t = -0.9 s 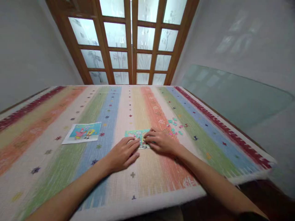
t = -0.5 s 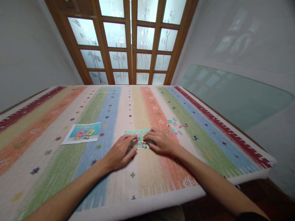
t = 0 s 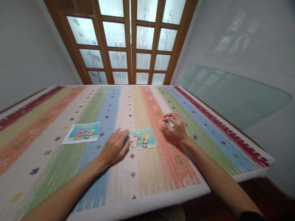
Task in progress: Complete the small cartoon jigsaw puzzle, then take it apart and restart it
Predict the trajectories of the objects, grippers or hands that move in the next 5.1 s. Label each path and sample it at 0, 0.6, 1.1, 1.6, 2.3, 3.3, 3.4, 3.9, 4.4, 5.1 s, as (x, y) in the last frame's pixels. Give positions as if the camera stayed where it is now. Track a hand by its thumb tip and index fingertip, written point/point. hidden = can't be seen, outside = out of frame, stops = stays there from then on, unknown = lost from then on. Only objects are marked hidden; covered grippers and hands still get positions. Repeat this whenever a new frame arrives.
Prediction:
small teal jigsaw piece: hidden hidden hidden hidden hidden hidden hidden (180, 130) (179, 131) (167, 131)
left hand: (129, 142)/(132, 134) (127, 149)/(129, 131) (127, 150)/(130, 133) (127, 152)/(130, 133) (123, 136)/(122, 141) (124, 137)/(118, 145) stops
right hand: (166, 121)/(162, 123) (184, 120)/(180, 122) (175, 124)/(175, 124) (177, 126)/(175, 125) (177, 126)/(176, 127) (179, 135)/(182, 133) (179, 135)/(182, 133) (179, 133)/(179, 131) (179, 133)/(180, 131) (168, 131)/(168, 131)

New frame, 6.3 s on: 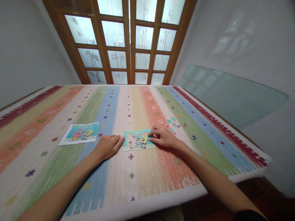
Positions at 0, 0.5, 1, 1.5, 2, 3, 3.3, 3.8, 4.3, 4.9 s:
small turquoise jigsaw piece: hidden hidden (173, 119) (173, 119) (173, 118) (146, 134) (145, 135) (146, 135) (146, 135) (143, 134)
right hand: (149, 140)/(148, 139) (150, 139)/(150, 141) (149, 137)/(149, 139) (174, 119)/(173, 118) (174, 118)/(172, 119) (147, 135)/(145, 137) (145, 136)/(144, 136) (146, 135)/(147, 134) (147, 135)/(147, 136) (144, 134)/(142, 134)

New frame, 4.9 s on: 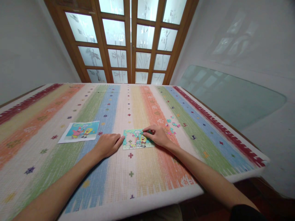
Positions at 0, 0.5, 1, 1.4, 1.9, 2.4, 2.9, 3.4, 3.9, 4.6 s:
right hand: (144, 134)/(142, 133) (142, 139)/(139, 139) (143, 139)/(140, 139) (142, 139)/(140, 138) (142, 139)/(140, 140) (143, 139)/(141, 139) (146, 137)/(142, 134) (145, 138)/(139, 136) (145, 139)/(140, 139) (161, 122)/(157, 121)

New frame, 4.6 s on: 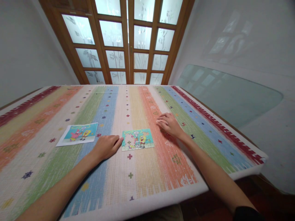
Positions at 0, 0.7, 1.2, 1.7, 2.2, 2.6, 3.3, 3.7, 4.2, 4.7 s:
small turquoise and pink jigsaw piece: (173, 120) (173, 120) (151, 130) (146, 132) (145, 134) stops
right hand: (159, 122)/(156, 121) (170, 121)/(173, 122) (153, 131)/(153, 130) (147, 132)/(146, 134) (146, 135)/(145, 136) (145, 135)/(143, 137) (150, 136)/(142, 138) (149, 136)/(142, 138) (161, 121)/(158, 120) (168, 120)/(167, 119)

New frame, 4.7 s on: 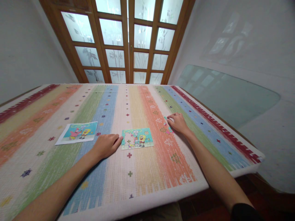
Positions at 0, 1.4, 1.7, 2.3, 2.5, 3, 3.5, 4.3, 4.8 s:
small blue-green jigsaw piece: (171, 129) (171, 129) (171, 129) (171, 128) (171, 128) (159, 129) (148, 132) stops
right hand: (168, 119)/(166, 119) (172, 130)/(169, 128) (172, 130)/(169, 128) (172, 129)/(172, 128) (171, 129)/(172, 128) (160, 130)/(160, 130) (148, 134)/(147, 135) stops

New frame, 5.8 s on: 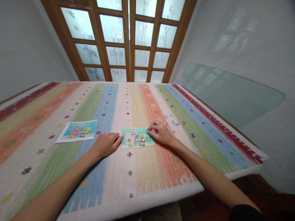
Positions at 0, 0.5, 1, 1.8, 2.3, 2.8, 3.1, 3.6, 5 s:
small pink jigsaw piece: hidden hidden hidden hidden hidden hidden (167, 123) (166, 122) (148, 131)
left hand: (123, 137)/(116, 144) (123, 137)/(116, 144) (123, 137)/(116, 144) (123, 137)/(116, 144) (123, 136)/(116, 144) (123, 137)/(116, 144) (123, 137)/(116, 144) (124, 139)/(123, 140) (126, 144)/(129, 139)
right hand: (148, 132)/(148, 134) (152, 133)/(147, 136) (151, 134)/(145, 136) (144, 140)/(139, 133) (142, 146)/(138, 134) (145, 146)/(140, 135) (146, 142)/(141, 134) (167, 123)/(164, 123) (149, 131)/(148, 132)

